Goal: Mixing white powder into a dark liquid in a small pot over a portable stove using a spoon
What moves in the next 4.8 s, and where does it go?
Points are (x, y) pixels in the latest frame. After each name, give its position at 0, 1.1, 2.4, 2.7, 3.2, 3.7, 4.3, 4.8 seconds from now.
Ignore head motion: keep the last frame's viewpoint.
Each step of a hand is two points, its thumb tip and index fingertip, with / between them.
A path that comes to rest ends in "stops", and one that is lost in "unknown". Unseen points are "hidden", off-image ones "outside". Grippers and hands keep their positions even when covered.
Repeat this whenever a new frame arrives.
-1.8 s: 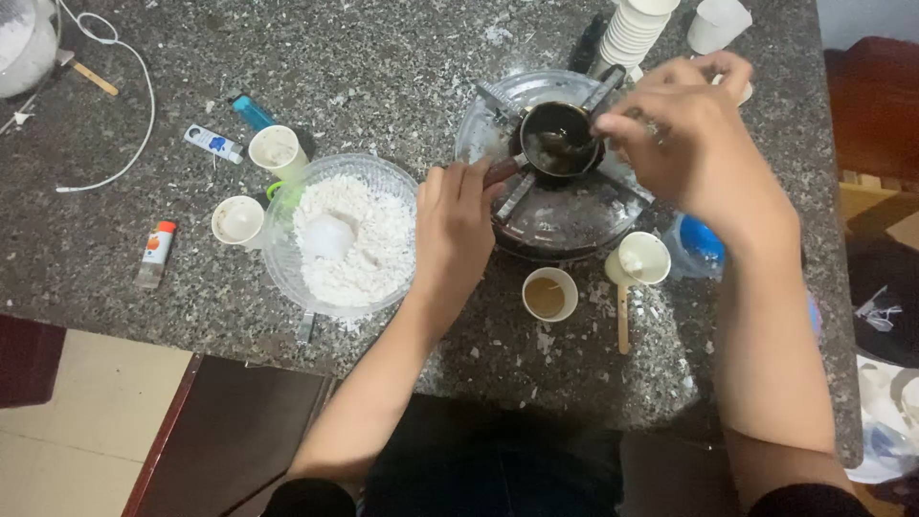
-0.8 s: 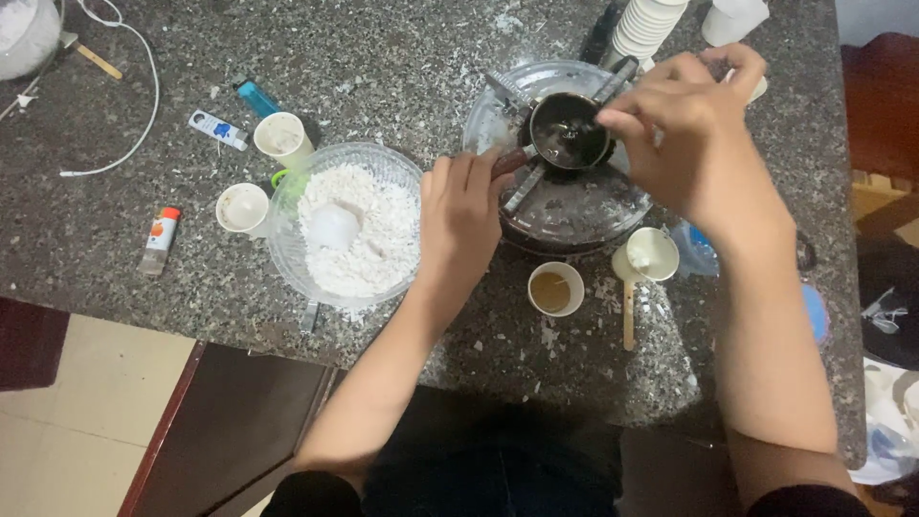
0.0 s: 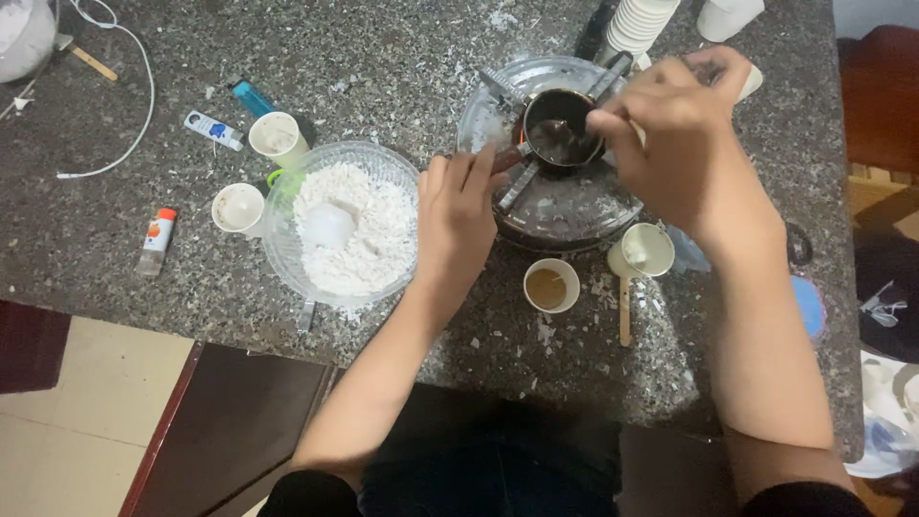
metal spoon: (592, 126) (581, 127) (576, 135) (581, 128) (567, 135) (569, 127) stops
right hand: (593, 117)/(624, 155) (594, 117)/(593, 141) (574, 136)/(589, 156) (586, 124)/(608, 157) (559, 143)/(575, 163) (568, 128)/(579, 143) (575, 135)/(578, 157) (579, 130)/(596, 164)

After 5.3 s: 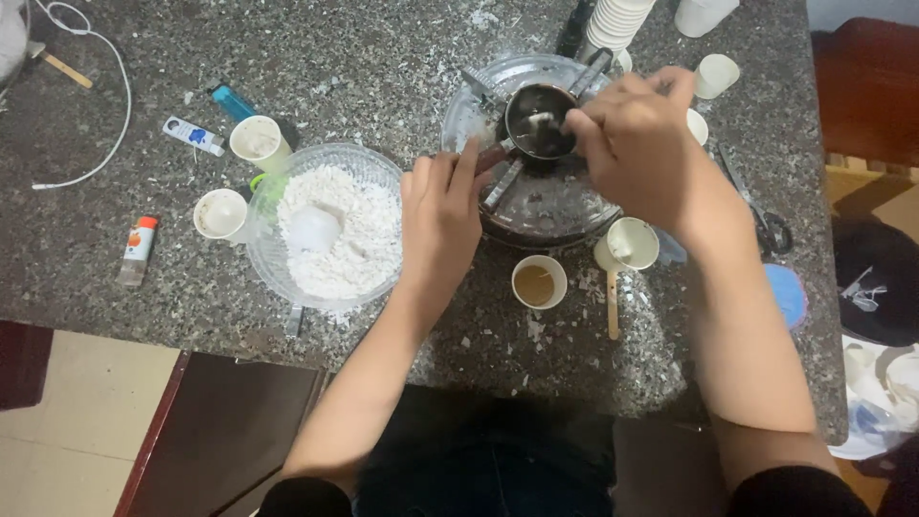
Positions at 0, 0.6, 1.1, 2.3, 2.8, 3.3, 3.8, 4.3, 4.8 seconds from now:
metal spoon: (567, 124) (562, 126) (562, 115) (550, 117) (565, 126) (561, 137) (558, 129) (551, 133) (556, 115)
right hand: (575, 121)/(604, 162) (565, 123)/(612, 167) (569, 103)/(601, 143) (549, 116)/(585, 158) (567, 133)/(593, 163) (585, 120)/(571, 149) (571, 136)/(570, 151) (557, 139)/(552, 152) (572, 128)/(556, 128)

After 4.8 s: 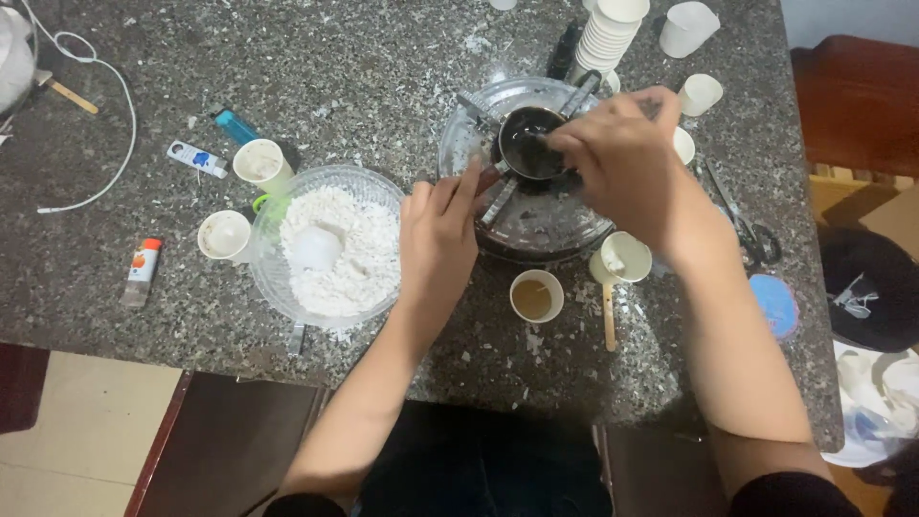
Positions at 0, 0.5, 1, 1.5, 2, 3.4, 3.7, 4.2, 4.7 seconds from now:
metal spoon: (549, 138) (556, 145) (544, 154) (544, 145) (548, 150) (604, 116) (589, 166) (387, 241) (360, 290)
left hand: (469, 196)/(475, 156) (462, 198)/(474, 156) (472, 197)/(476, 160) (476, 197)/(475, 160) (472, 197)/(477, 163) (475, 207)/(469, 168) (466, 206)/(462, 167) (309, 323)/(230, 304) (338, 319)/(238, 310)
right hand: (564, 150)/(549, 150) (558, 154)/(583, 180) (552, 149)/(562, 190) (564, 145)/(552, 174) (551, 155)/(588, 195) (649, 114)/(613, 110) (622, 159)/(583, 183) (415, 233)/(396, 251) (375, 266)/(367, 294)

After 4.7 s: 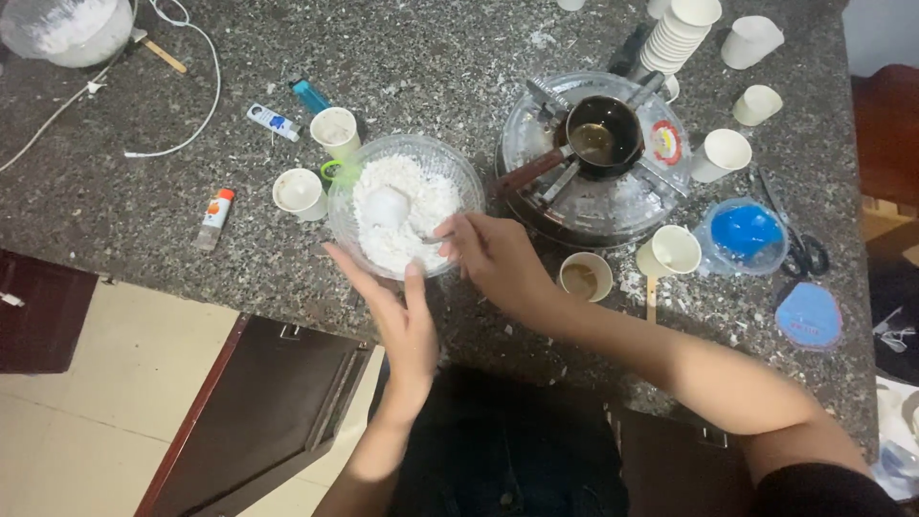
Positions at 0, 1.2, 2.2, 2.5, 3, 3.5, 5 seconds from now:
metal spoon: (438, 238) (469, 211) (504, 216) (515, 205) (663, 125) (672, 119) (668, 100)
small dark pot with wooden handle: (602, 132) (602, 132) (602, 132) (602, 132) (602, 132) (602, 132) (621, 107)
small translucent plastic scoop cup: (385, 208) (389, 208) (409, 217) (408, 208) (401, 204) hidden (398, 196)
left hand: (412, 266)/(325, 245) (392, 224)/(391, 197) (460, 209)/(451, 199) (435, 193)/(428, 172) (418, 223)/(391, 183) (484, 209)/(479, 160) (564, 131)/(539, 131)
right hand: (456, 216)/(442, 245) (512, 202)/(475, 212) (566, 203)/(519, 211) (587, 192)/(540, 200) (740, 113)/(685, 121) (725, 100)/(702, 108) (685, 80)/(679, 104)

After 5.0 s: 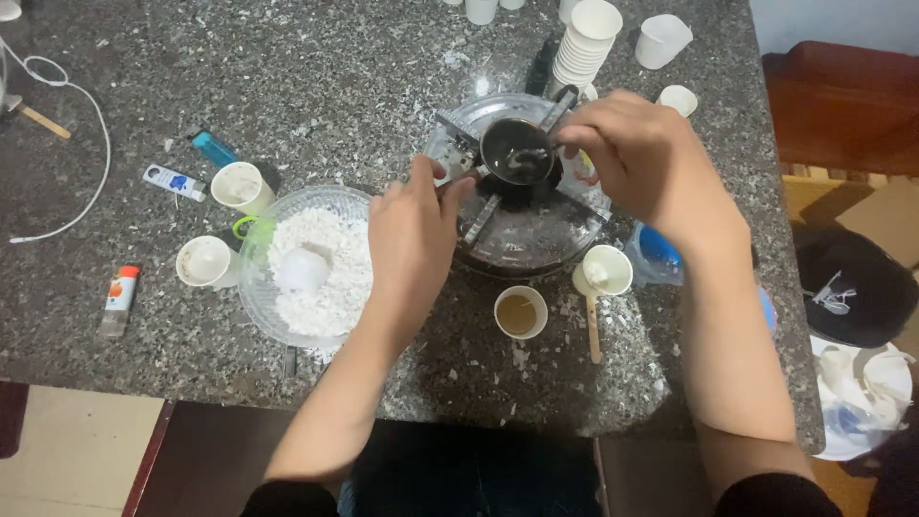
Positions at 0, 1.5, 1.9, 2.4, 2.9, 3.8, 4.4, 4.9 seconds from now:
metal spoon: (556, 149) (553, 127) (551, 136) (552, 142) (554, 146) (535, 150) (544, 154) (537, 162)
left hand: (465, 180)/(441, 181) (442, 197)/(431, 146) (447, 194)/(436, 148) (432, 201)/(434, 150) (438, 196)/(438, 150) (432, 204)/(435, 147) (432, 202)/(437, 151) (439, 199)/(437, 151)
right hand: (567, 131)/(569, 151) (566, 106)/(558, 118) (555, 122)/(571, 155) (556, 126)/(562, 155) (555, 131)/(570, 164) (541, 141)/(538, 153) (546, 140)/(576, 182) (544, 156)/(553, 187)

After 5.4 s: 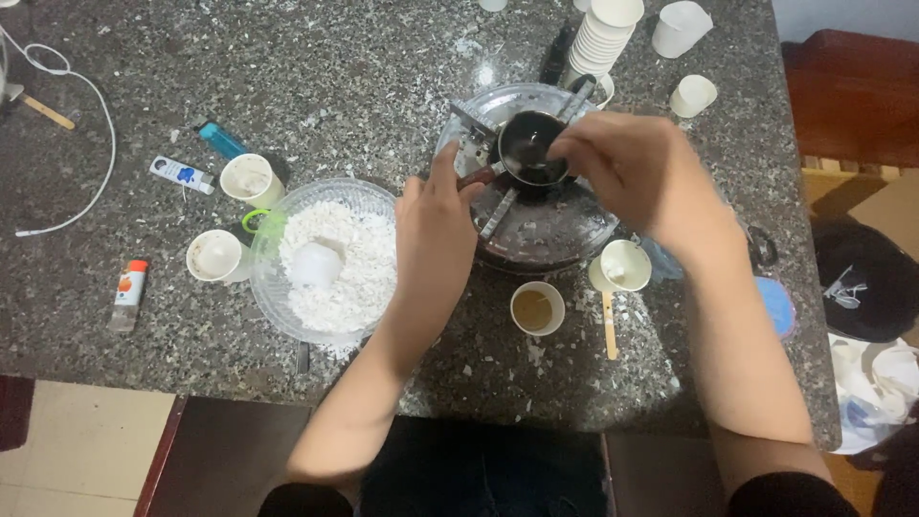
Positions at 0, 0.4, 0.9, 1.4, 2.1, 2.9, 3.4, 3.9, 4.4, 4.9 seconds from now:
right hand: (567, 149)/(554, 160) (571, 141)/(577, 168) (570, 150)/(563, 173) (559, 147)/(554, 166) (571, 131)/(616, 172) (560, 139)/(559, 152) (563, 143)/(584, 166) (559, 147)/(593, 182) (554, 154)/(551, 161) (549, 154)/(541, 157)

